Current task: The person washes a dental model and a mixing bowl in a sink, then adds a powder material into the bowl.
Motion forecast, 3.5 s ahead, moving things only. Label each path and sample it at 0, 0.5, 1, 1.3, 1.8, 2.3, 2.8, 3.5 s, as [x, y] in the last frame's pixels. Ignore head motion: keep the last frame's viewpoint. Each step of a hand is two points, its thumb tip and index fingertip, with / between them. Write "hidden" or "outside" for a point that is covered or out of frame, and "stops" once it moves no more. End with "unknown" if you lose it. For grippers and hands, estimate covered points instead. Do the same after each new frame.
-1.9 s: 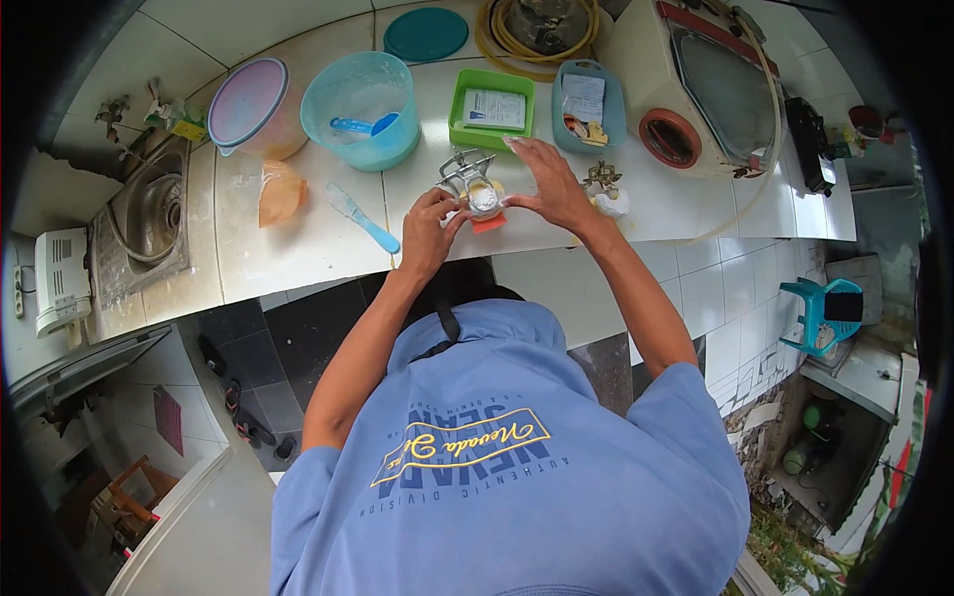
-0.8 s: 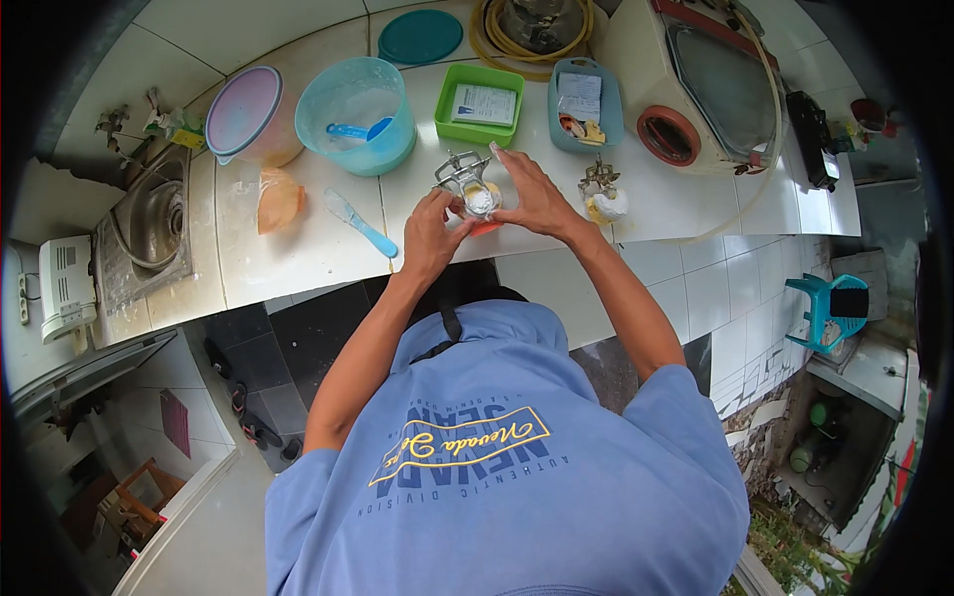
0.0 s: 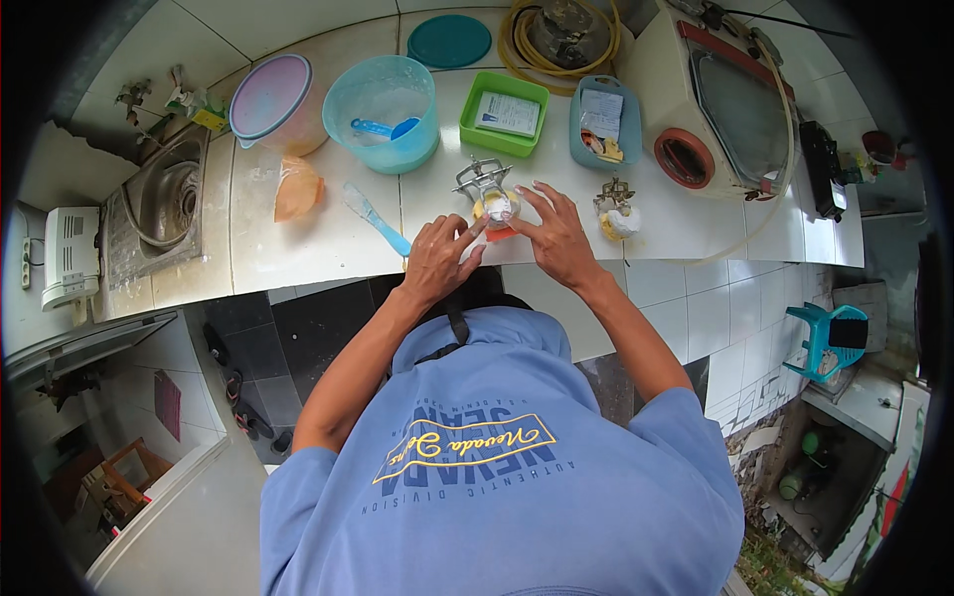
translucent orange mixing bowl: [298, 189] [298, 189] [298, 189] [298, 189] [298, 189] [326, 182] [202, 191] [191, 181]
left hand: [479, 248]/[491, 217] [489, 247]/[478, 208] [499, 260]/[473, 210] [429, 265]/[406, 233] [288, 267]/[278, 252] [181, 257]/[177, 245] [149, 220]/[148, 212] [128, 95]/[124, 82]
right hand: [531, 230]/[513, 216] [529, 225]/[508, 209] [533, 236]/[507, 219] [519, 236]/[496, 226] [328, 209]/[357, 155] [341, 187]/[383, 173] [215, 195]/[224, 182] [206, 179]/[218, 161]

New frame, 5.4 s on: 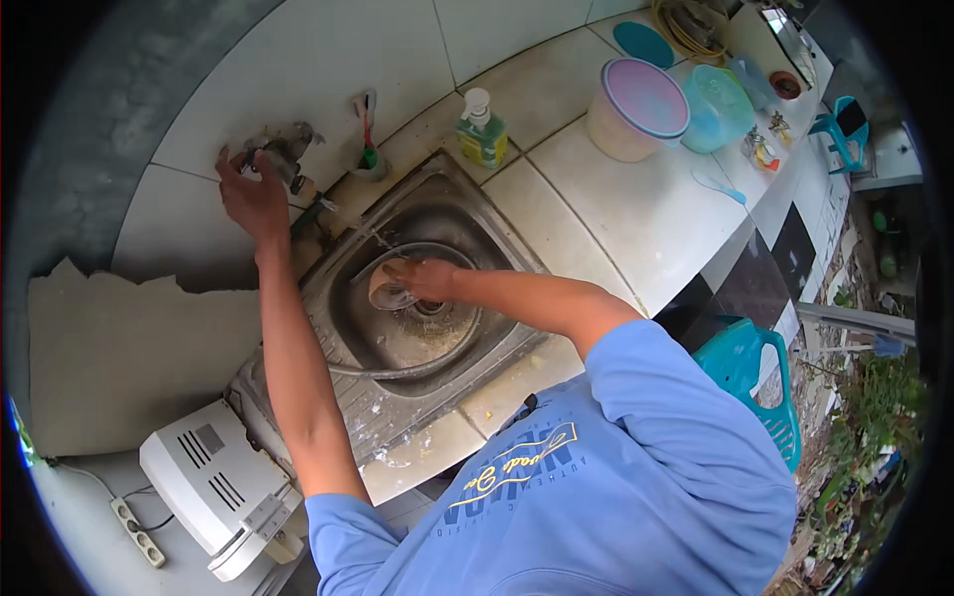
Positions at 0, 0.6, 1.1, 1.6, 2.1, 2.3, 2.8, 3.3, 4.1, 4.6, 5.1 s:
translucent orange mixing bowl: [392, 285] [404, 250] [407, 265] [407, 265] [407, 265] [407, 265] [406, 262] [404, 261] stops
left hand: [262, 154]/[229, 151] [399, 232]/[404, 236] [380, 240]/[390, 231] [362, 211]/[372, 203] [357, 239]/[361, 222] [357, 223]/[360, 212] [384, 313]/[388, 306] [394, 239]/[405, 237] [392, 255]/[415, 241] [394, 250]/[411, 238] [394, 261]/[410, 250]
right hand: [413, 291]/[398, 282] [428, 259]/[433, 259] [372, 238]/[372, 242] [359, 251]/[369, 219] [366, 224]/[361, 234] [367, 237]/[362, 248] [421, 288]/[409, 274] [398, 256]/[396, 260] [437, 286]/[416, 279] [444, 283]/[414, 282] [438, 301]/[414, 294]

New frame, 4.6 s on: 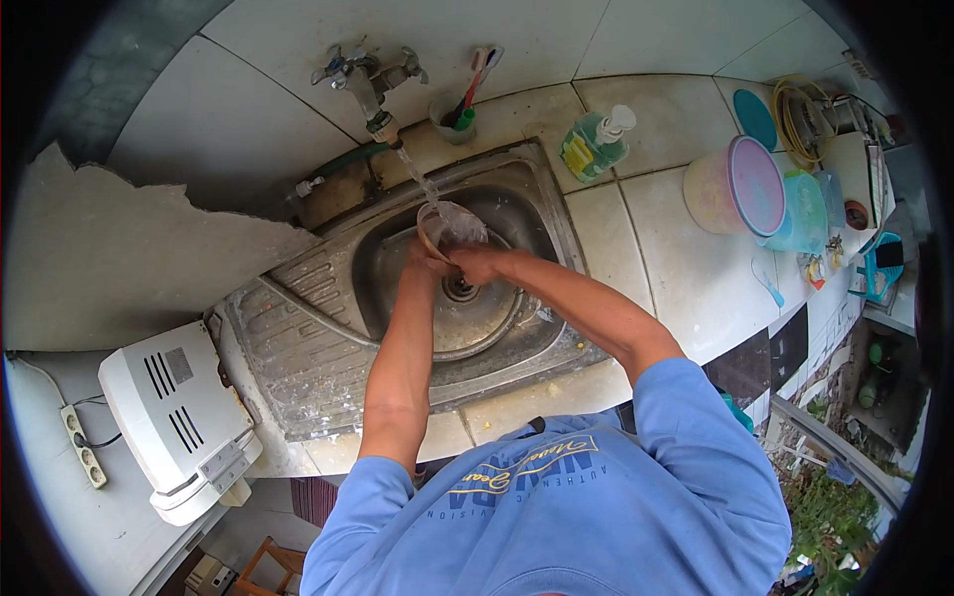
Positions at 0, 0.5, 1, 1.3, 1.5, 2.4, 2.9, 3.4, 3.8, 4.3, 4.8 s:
translucent orange mixing bowl: [452, 232] [449, 241] [451, 242] [432, 230] [443, 238] [447, 241] [470, 236] [500, 230] [441, 253] [443, 238] [445, 252]
left hand: [437, 217]/[458, 210] [434, 229]/[454, 223] [424, 221]/[454, 227] [401, 241]/[426, 224] [418, 235]/[444, 224] [416, 229]/[444, 222] [431, 225]/[450, 220] [431, 232]/[448, 232] [418, 225]/[451, 222] [433, 224]/[453, 219] [461, 247]/[443, 232]
right hand: [479, 272]/[446, 258] [466, 288]/[442, 271] [441, 282]/[436, 261] [425, 242]/[429, 243] [447, 279]/[436, 259] [465, 284]/[444, 262] [489, 281]/[470, 259] [485, 252]/[488, 232] [482, 275]/[459, 253] [465, 270]/[455, 259] [451, 228]/[451, 242]

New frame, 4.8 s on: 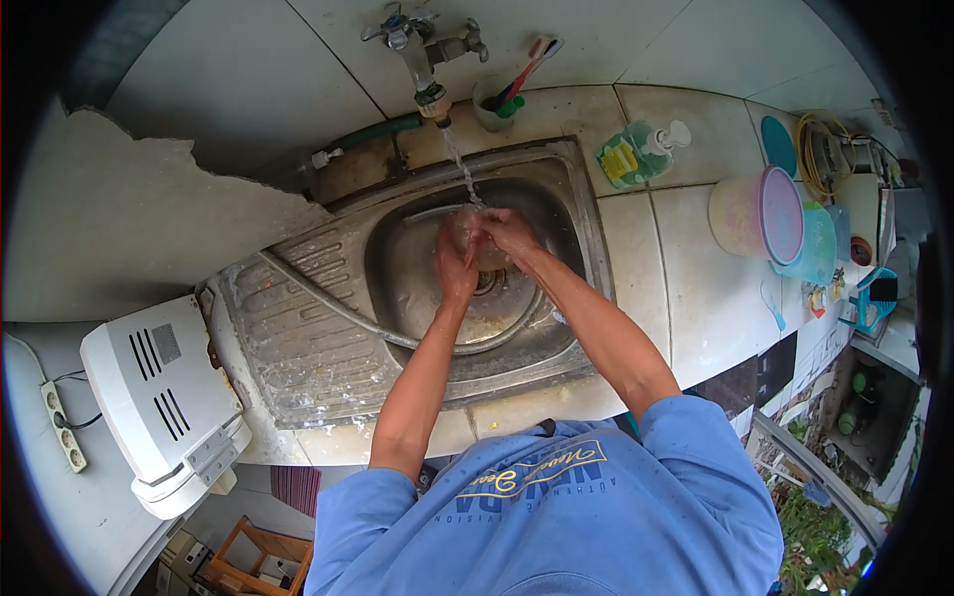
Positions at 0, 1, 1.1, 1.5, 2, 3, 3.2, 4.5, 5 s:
translucent orange mixing bowl: [477, 240] [448, 241] [450, 234] [465, 231] [490, 227] [445, 210] [468, 220] [408, 230] [432, 309]
metal tap handle: [395, 28] [395, 28] [395, 28] [395, 28] [395, 28] [395, 28] [395, 28] [395, 28] [426, 30]
left hand: [484, 235]/[465, 218] [433, 224]/[453, 215] [438, 223]/[457, 214] [448, 215]/[467, 205] [455, 218]/[475, 215] [415, 203]/[440, 190] [441, 209]/[457, 187] [378, 220]/[375, 215] [407, 302]/[392, 288]
right hand: [475, 214]/[474, 229] [469, 272]/[443, 246] [475, 273]/[448, 249] [496, 253]/[473, 234] [480, 257]/[479, 245] [439, 228]/[441, 222] [458, 207]/[457, 209] [472, 202]/[462, 198] [408, 64]/[424, 27]

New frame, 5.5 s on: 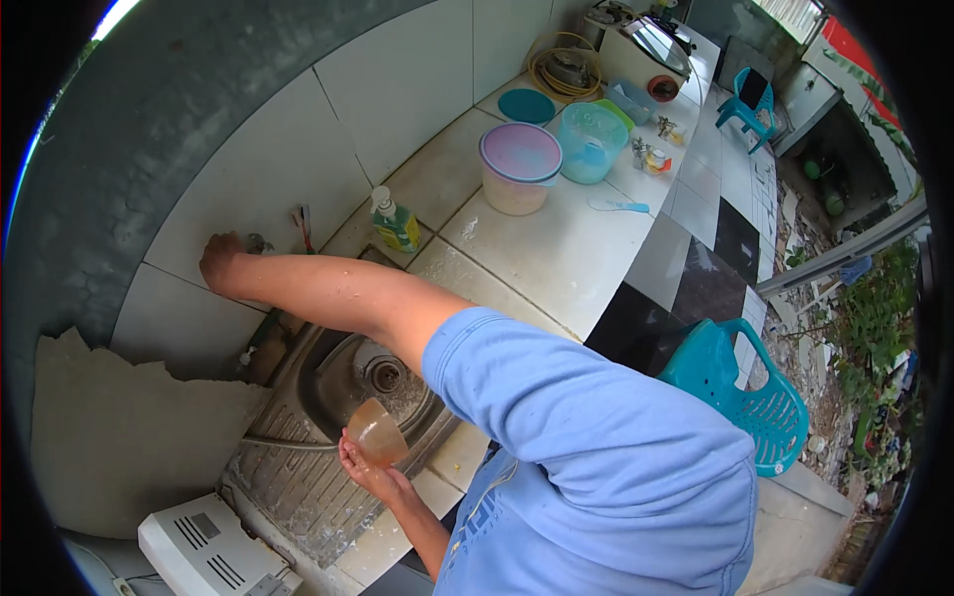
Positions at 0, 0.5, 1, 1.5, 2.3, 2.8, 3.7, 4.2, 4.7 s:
translucent orange mixing bowl: [374, 435] [372, 394] [448, 297] [505, 277] [527, 258] [576, 198] [606, 163] [595, 176] [536, 265]
blue measuring scoop: hidden [592, 146] [592, 146] [569, 160] [576, 163] [584, 142] [619, 163] [593, 129] [593, 129]
left hand: [347, 445]/[341, 438] [335, 401]/[347, 383] [398, 328]/[405, 307] [453, 319]/[458, 303] [475, 296]/[492, 289] [526, 224]/[547, 230] [561, 179]/[578, 181] [544, 198]/[557, 192] [506, 296]/[533, 283]
right hand: [220, 292]/[224, 272] [637, 335]/[638, 338] [665, 248]/[667, 248] [577, 160]/[573, 154] [584, 158]/[589, 157] [591, 130]/[594, 137] [647, 164]/[639, 152] [633, 160]/[632, 148] [624, 218]/[621, 216]

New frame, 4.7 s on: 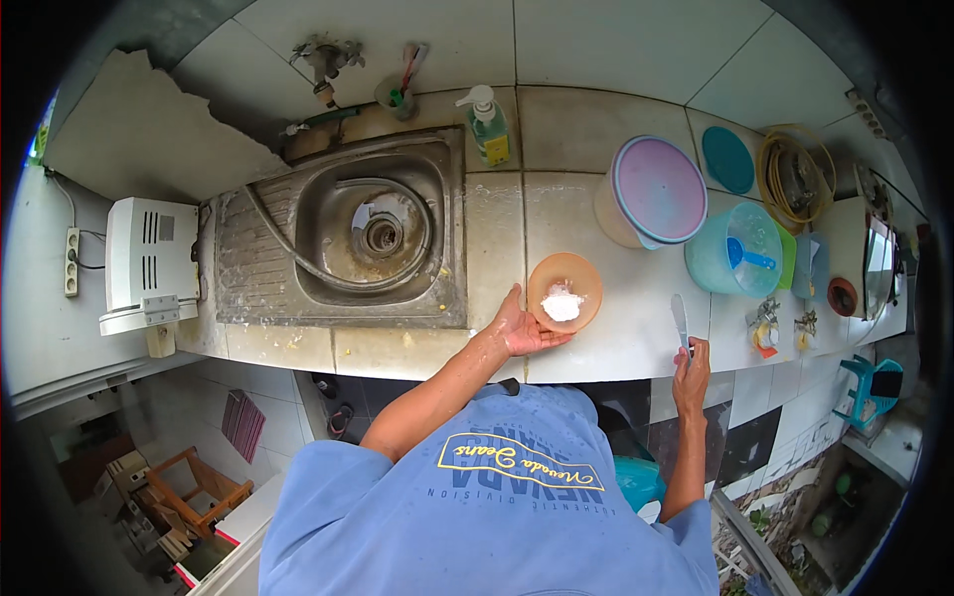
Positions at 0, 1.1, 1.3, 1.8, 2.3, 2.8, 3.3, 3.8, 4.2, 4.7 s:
light blue mixing spatula: [683, 331] [383, 183] [390, 182] [392, 201] [400, 229] [402, 223] [412, 210] [422, 215] [407, 224] [413, 226]
left hand: [527, 283]/[560, 297] [328, 49]/[325, 43] [319, 49]/[319, 41] [379, 209]/[386, 219] [396, 243]/[398, 250] [397, 232]/[396, 241] [403, 218]/[406, 226] [427, 211]/[436, 214] [419, 212]/[427, 208] [417, 206]/[424, 206]
right hand: [685, 346]/[686, 341] [378, 170]/[378, 166] [385, 174]/[384, 167] [391, 188]/[385, 192] [405, 208]/[402, 214] [408, 213]/[407, 222] [407, 213]/[402, 221] [422, 215]/[420, 212] [413, 205]/[416, 195] [409, 220]/[421, 211]

